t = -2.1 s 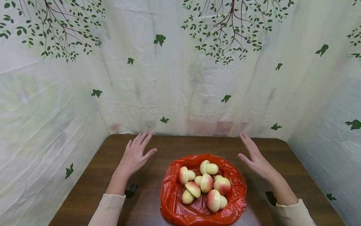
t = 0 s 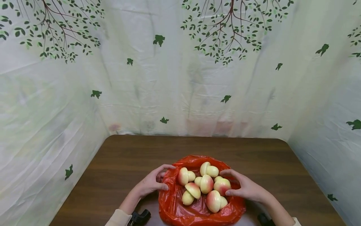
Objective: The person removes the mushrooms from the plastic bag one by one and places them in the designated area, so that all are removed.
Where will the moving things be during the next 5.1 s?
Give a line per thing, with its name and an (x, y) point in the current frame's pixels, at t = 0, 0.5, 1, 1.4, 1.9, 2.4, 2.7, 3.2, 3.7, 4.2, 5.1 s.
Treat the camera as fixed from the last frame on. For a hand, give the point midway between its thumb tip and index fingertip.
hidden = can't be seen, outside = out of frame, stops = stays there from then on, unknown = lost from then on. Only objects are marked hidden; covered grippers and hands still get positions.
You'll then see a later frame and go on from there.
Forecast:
cream and red toy mushroom: (222, 185) (223, 186) (223, 185) (224, 182) (225, 176) (228, 164) (231, 157) (237, 144) (239, 141) (239, 139) (238, 145)
right hand: (217, 182) (217, 184) (216, 183) (217, 180) (220, 174) (223, 163) (226, 156) (233, 143) (235, 138) (234, 137) (234, 144)

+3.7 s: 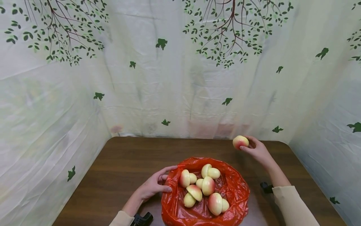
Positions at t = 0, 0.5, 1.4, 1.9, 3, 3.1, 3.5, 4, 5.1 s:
right hand: (236, 140) (235, 139) (235, 146) (235, 146) (237, 141) (237, 140) (236, 139) (232, 142) (213, 162)

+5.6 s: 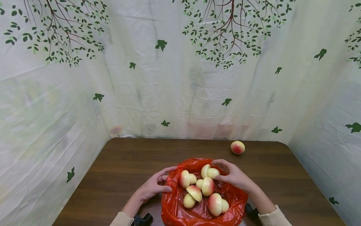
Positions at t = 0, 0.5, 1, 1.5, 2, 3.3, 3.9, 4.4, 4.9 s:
cream toy mushroom: (210, 172) (210, 172) (210, 172) (211, 169) (213, 165) (235, 147) (248, 139) (251, 138) (252, 139)
right hand: (208, 170) (208, 172) (207, 171) (209, 169) (211, 164) (235, 147) (247, 140) (250, 138) (250, 140)

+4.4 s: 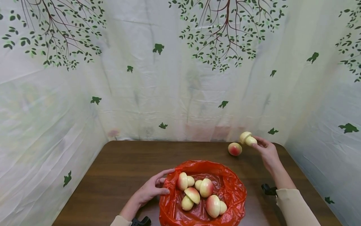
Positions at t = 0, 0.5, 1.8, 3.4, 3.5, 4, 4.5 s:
cream toy mushroom: (248, 139) (249, 141) (248, 146) stops
right hand: (247, 140) (246, 141) (246, 147) (247, 146) (247, 145) (242, 138) (232, 142)

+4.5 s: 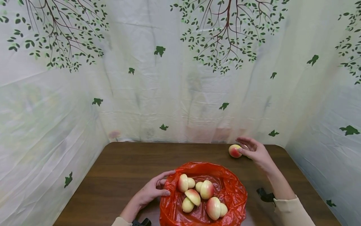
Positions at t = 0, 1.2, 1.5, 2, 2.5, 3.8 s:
right hand: (233, 143) (207, 171) (205, 175) (202, 181) stops

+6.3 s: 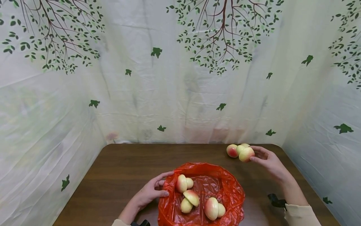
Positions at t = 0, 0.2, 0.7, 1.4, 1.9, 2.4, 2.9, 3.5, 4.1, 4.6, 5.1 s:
cream and red toy mushroom: (245, 153) (247, 153) (252, 150) (259, 150) (260, 151) stops
right hand: (244, 153) (245, 152) (251, 150) (256, 149) (258, 150) (258, 152) (258, 152) (257, 151) (257, 151) (258, 150) (259, 147)

